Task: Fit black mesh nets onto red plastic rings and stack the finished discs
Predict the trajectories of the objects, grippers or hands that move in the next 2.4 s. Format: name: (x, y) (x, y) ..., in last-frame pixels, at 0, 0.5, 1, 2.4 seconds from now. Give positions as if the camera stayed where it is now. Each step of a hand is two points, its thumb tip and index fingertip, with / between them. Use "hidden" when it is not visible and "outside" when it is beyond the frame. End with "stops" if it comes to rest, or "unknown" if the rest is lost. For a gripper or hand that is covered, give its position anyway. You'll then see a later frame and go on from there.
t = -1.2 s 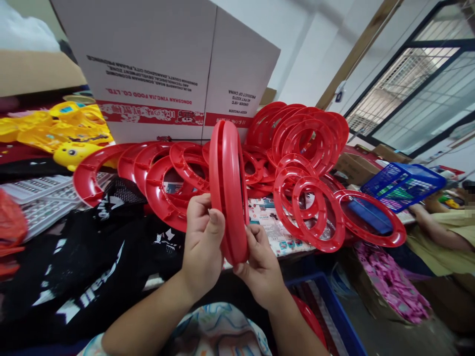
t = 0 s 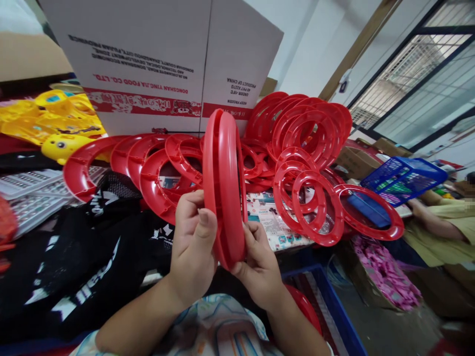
red disc with black mesh center: (224, 188) (225, 192) (225, 190) (230, 293)
right hand: (228, 268)/(233, 218) (228, 279)/(235, 221) (226, 281)/(233, 221) (292, 248)/(295, 218)

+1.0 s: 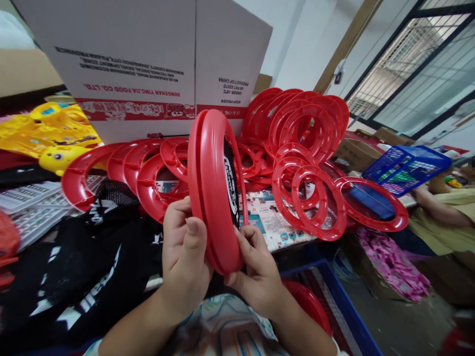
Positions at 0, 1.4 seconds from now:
red disc with black mesh center: (217, 191) (226, 294)
right hand: (224, 283)/(229, 222) (288, 246)/(290, 215)

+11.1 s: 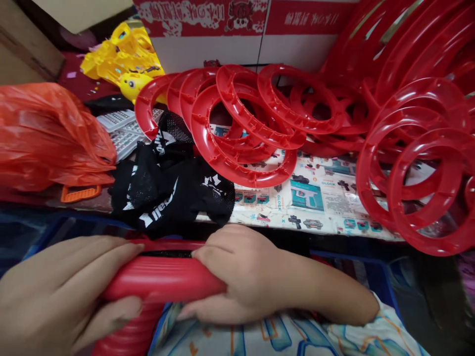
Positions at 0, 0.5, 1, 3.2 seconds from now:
red disc with black mesh center: (165, 274) (151, 249) (89, 265) hidden
right hand: (180, 327)/(199, 260) (207, 281)/(211, 233) (185, 260)/(171, 223) (280, 244)/(274, 241)

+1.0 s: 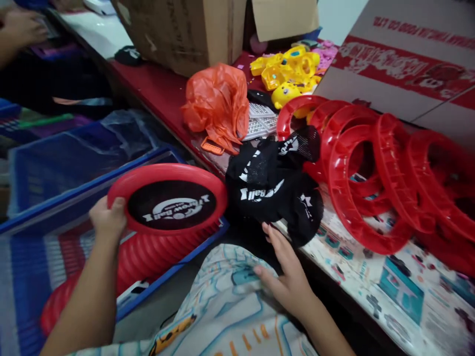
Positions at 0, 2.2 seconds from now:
right hand: (256, 264)/(265, 225) (356, 332)/(348, 321)

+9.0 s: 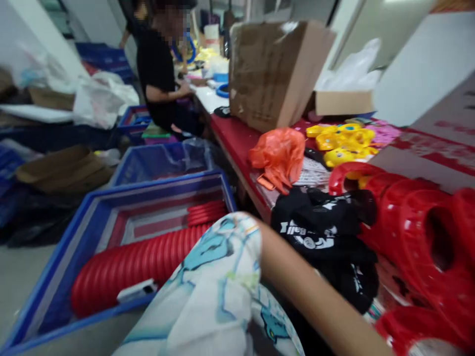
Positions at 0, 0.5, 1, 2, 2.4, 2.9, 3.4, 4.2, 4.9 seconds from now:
red plastic ring: (423, 338) (423, 338) (423, 338) outside outside outside stops

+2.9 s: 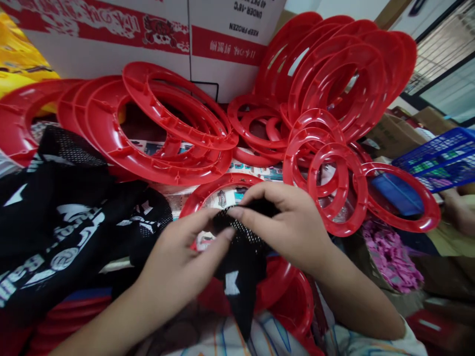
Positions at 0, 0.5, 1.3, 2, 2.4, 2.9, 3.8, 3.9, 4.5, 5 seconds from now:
black mesh net with white logo: (241, 262) (258, 216) (253, 279) (236, 258) (241, 240) (232, 236) (228, 235) (229, 236) (233, 237) (233, 233)
left hand: (236, 228)/(236, 224) (249, 242)/(257, 207) (240, 246)/(260, 232) (228, 250)/(232, 221) (218, 206)/(217, 197) (212, 200)/(210, 202) (207, 194)/(204, 202) (208, 194)/(204, 202) (211, 199)/(216, 196) (214, 202)/(219, 193)
right hand: (229, 208)/(235, 210) (257, 161)/(260, 169) (255, 237)/(243, 222) (245, 234)/(248, 230) (228, 193)/(223, 194) (218, 193)/(214, 195) (213, 189)/(217, 194) (214, 188)/(217, 193) (233, 190)/(232, 193) (227, 186)/(228, 190)

